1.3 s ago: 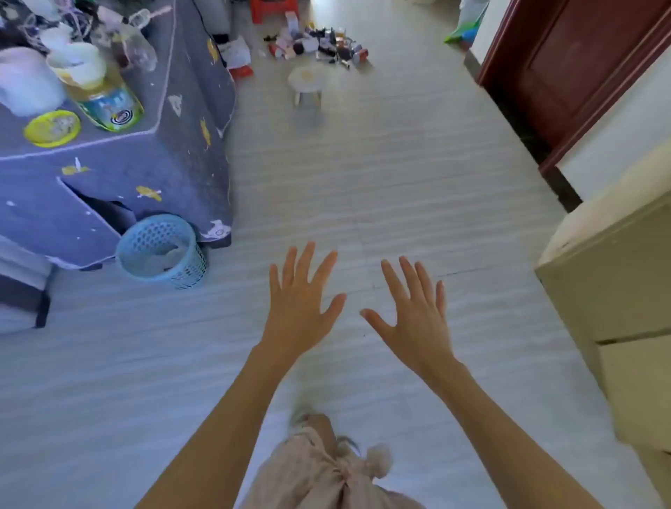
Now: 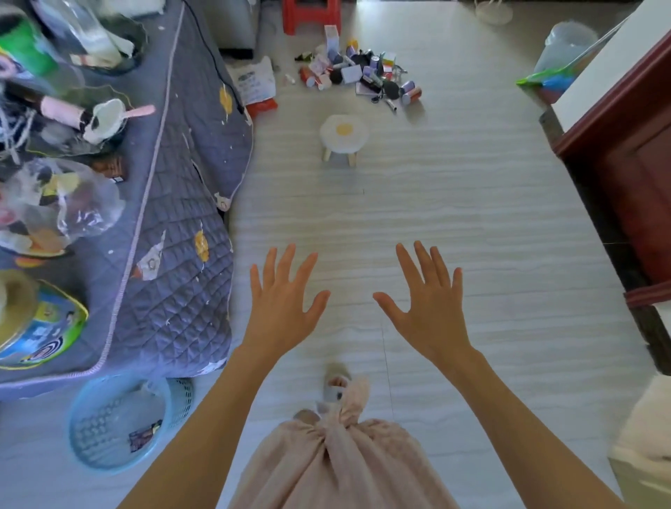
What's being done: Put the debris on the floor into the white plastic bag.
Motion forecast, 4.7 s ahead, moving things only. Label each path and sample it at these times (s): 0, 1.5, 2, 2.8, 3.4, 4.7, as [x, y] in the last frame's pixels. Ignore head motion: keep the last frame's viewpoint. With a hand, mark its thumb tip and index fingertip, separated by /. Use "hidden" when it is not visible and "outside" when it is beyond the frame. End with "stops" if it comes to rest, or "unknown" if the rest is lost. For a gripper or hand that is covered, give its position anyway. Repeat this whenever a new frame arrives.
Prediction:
left hand: [325, 290]/[311, 254] outside outside outside [317, 7]/[313, 2] [278, 62]/[265, 48]
right hand: [378, 291]/[401, 245] outside outside outside [326, 11]/[326, 9] [289, 53]/[287, 51]

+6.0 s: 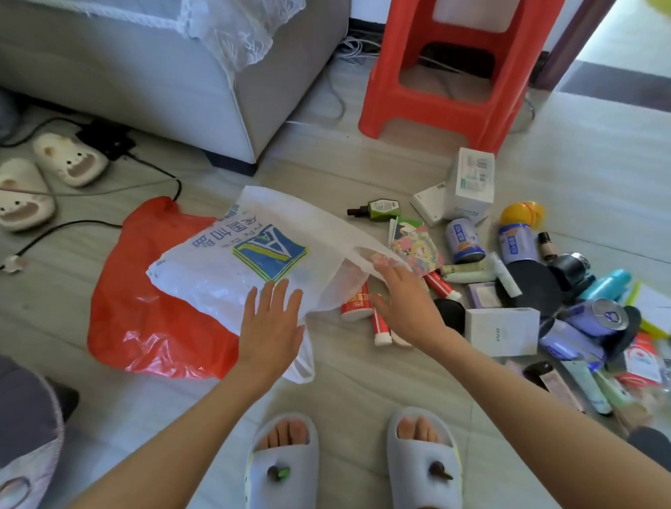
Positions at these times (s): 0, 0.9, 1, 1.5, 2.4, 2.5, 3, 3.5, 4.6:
white plastic bag with blue logo: [273, 262] [292, 265] [306, 261] [330, 263] [335, 255] [344, 269] [346, 273] [350, 274] [361, 300]
left hand: [295, 344]/[292, 301] [286, 271]/[279, 273] [266, 269]/[264, 272] [267, 261]/[271, 262] [268, 250]/[272, 254] [281, 261]/[281, 263] [262, 250]/[264, 247] [298, 272]/[297, 265] [274, 254]/[280, 258]
right hand: [371, 288]/[373, 258] [362, 232]/[354, 232] [373, 230]/[368, 230] [412, 232]/[401, 230] [420, 229]/[414, 229] [433, 226]/[428, 226] [425, 224]/[421, 221] [440, 226]/[441, 251] [453, 247]/[448, 252]

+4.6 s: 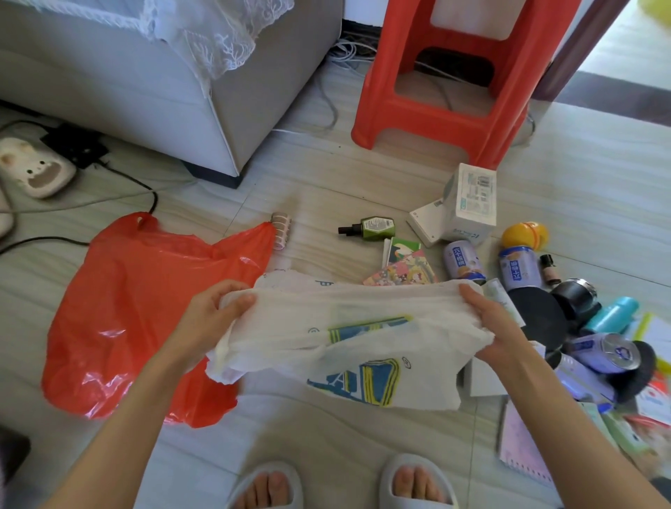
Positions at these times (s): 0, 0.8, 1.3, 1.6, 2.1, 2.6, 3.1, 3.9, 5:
white plastic bag with blue logo: [351, 334] [345, 351] [343, 362] [323, 385] [334, 402] [324, 410] [325, 415] [310, 401] [290, 378]
left hand: [252, 293]/[258, 297] [296, 373]/[322, 328] [298, 287]/[307, 286] [232, 366]/[249, 365] [315, 354]/[320, 351] [274, 349]/[282, 327] [325, 332]/[362, 308] [236, 342]/[234, 315] [290, 413]/[287, 356]
right hand: [455, 283]/[448, 287] [363, 392]/[361, 332] [396, 381]/[383, 350] [387, 393]/[395, 353] [374, 378]/[399, 349] [366, 377]/[404, 346] [384, 373]/[383, 368] [352, 340]/[354, 329] [313, 307]/[313, 315]

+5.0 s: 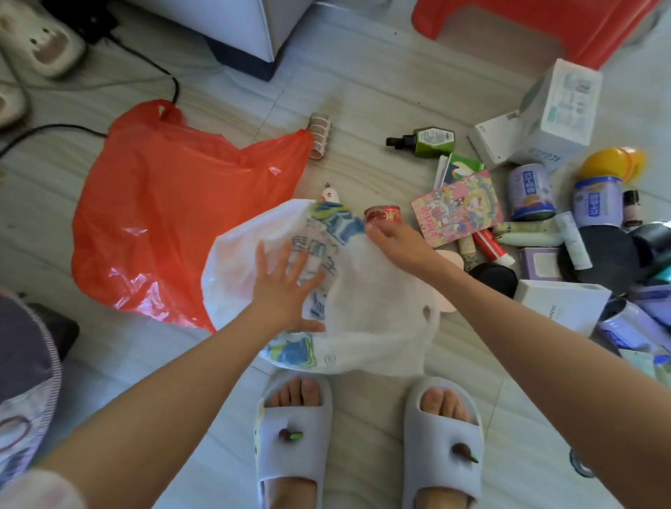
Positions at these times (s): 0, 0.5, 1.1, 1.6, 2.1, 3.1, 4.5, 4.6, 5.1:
white plastic bag with blue logo: [330, 294] [272, 275] [269, 265] [248, 281] [250, 294] [275, 289] [275, 289] [276, 302] [273, 304]
red food can: [383, 215] [389, 233] [379, 228] [287, 285] [300, 295] stops
red tube with white cap: hidden hidden [417, 285] [417, 285] [417, 285] [428, 283] [253, 292] stops
pale pink rounded case: [451, 262] [451, 262] [451, 262] [451, 262] [451, 262] [446, 277] [295, 273] [280, 257] [280, 257]
pink cartoon packet: [457, 209] [457, 209] [457, 209] [457, 209] [457, 209] [457, 209] [457, 209] [457, 209] [437, 213]
left hand: [325, 328]/[324, 273] [325, 277]/[324, 245] [262, 330]/[275, 338] [281, 357]/[283, 349] [286, 365]/[287, 341] [429, 298]/[432, 238] [252, 252]/[251, 253] [267, 228]/[265, 216] [352, 224]/[318, 199]
right hand: [359, 223]/[356, 232] [372, 261]/[409, 227] [378, 253]/[392, 218] [291, 287]/[309, 267] [333, 317]/[331, 324] [430, 304]/[452, 287] [322, 279]/[316, 264] [336, 240]/[332, 233] [433, 213]/[435, 180]

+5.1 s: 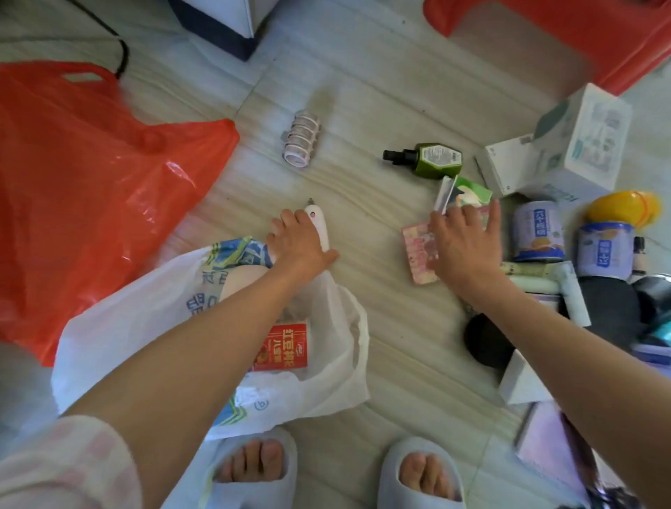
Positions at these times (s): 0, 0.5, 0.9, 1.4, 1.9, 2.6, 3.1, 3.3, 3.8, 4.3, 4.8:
white and pink folding knife: [317, 226] [259, 245] [190, 328] [181, 333] [181, 333] hidden hidden hidden hidden hidden hidden
pink cartoon packet: [435, 247] [362, 216] [248, 318] [268, 343] [263, 367] stops
beige claw hair clip: [301, 140] [301, 140] [301, 140] [301, 140] [301, 140] [319, 167] [189, 304] [191, 325] [182, 288] stops
green bottle with black cap: [430, 161] [430, 161] [430, 161] [430, 161] [430, 161] [390, 175] [262, 326] [250, 361] [257, 355] [263, 350] [263, 350]
purple-green and white small boxes: [464, 195] [464, 195] [464, 195] [464, 195] [464, 195] [464, 195] [464, 195] [464, 195] [464, 195] [464, 195] [405, 246]
red tube and floral cream tube: [479, 294] [479, 294] [479, 294] [479, 294] [479, 294] [479, 294] [479, 294] [479, 294] [479, 294] [471, 293] [457, 295]
left hand: [336, 250]/[297, 216] [276, 261]/[260, 230] [182, 320]/[180, 300] [235, 436]/[235, 382] [271, 206]/[275, 180] [325, 182]/[317, 144] [193, 331]/[188, 288] [177, 341]/[187, 303] [234, 355]/[230, 339] [391, 267]/[435, 233] [388, 254]/[408, 243]
right hand: [431, 248]/[437, 210] [371, 210]/[377, 199] [254, 290]/[256, 306] [270, 321]/[262, 311] [413, 204]/[418, 180] [396, 189]/[406, 158] [266, 350]/[263, 303] [251, 379]/[243, 322] [284, 352]/[270, 335] [475, 301]/[492, 275] [464, 335]/[471, 307]

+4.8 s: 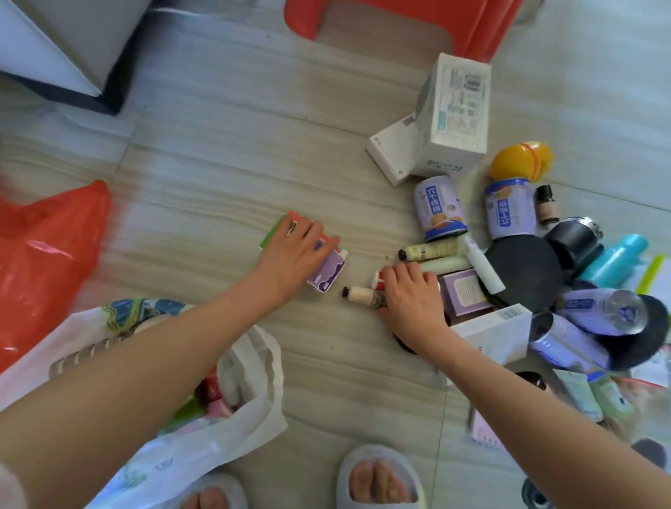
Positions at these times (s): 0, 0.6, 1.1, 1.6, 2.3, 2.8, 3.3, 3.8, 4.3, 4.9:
white plastic bag with blue logo: [178, 404] [178, 404] [178, 404] [178, 404] [139, 387] [164, 299] [270, 228] [267, 223] stops
purple-green and white small boxes: [309, 257] [245, 252] [54, 413] [65, 420] [262, 240] stops
red tube and floral cream tube: [375, 291] [346, 280] [160, 354] [170, 346] [307, 195] [307, 195] [307, 195] [307, 195] hidden hidden
left hand: [289, 271]/[312, 253] [268, 263]/[245, 222] [107, 384]/[68, 354] [78, 392]/[50, 355] outside outside [102, 249]/[104, 245] [187, 295]/[146, 232] [429, 431]/[454, 367] [378, 345]/[414, 308]
right hand: [394, 328]/[394, 298] [342, 291]/[350, 263] [164, 364]/[190, 356] [206, 352]/[219, 348] [239, 279]/[229, 288] [306, 140]/[309, 179] [382, 159]/[368, 151] [456, 223]/[451, 180] [540, 412]/[536, 352] [473, 343]/[461, 307]

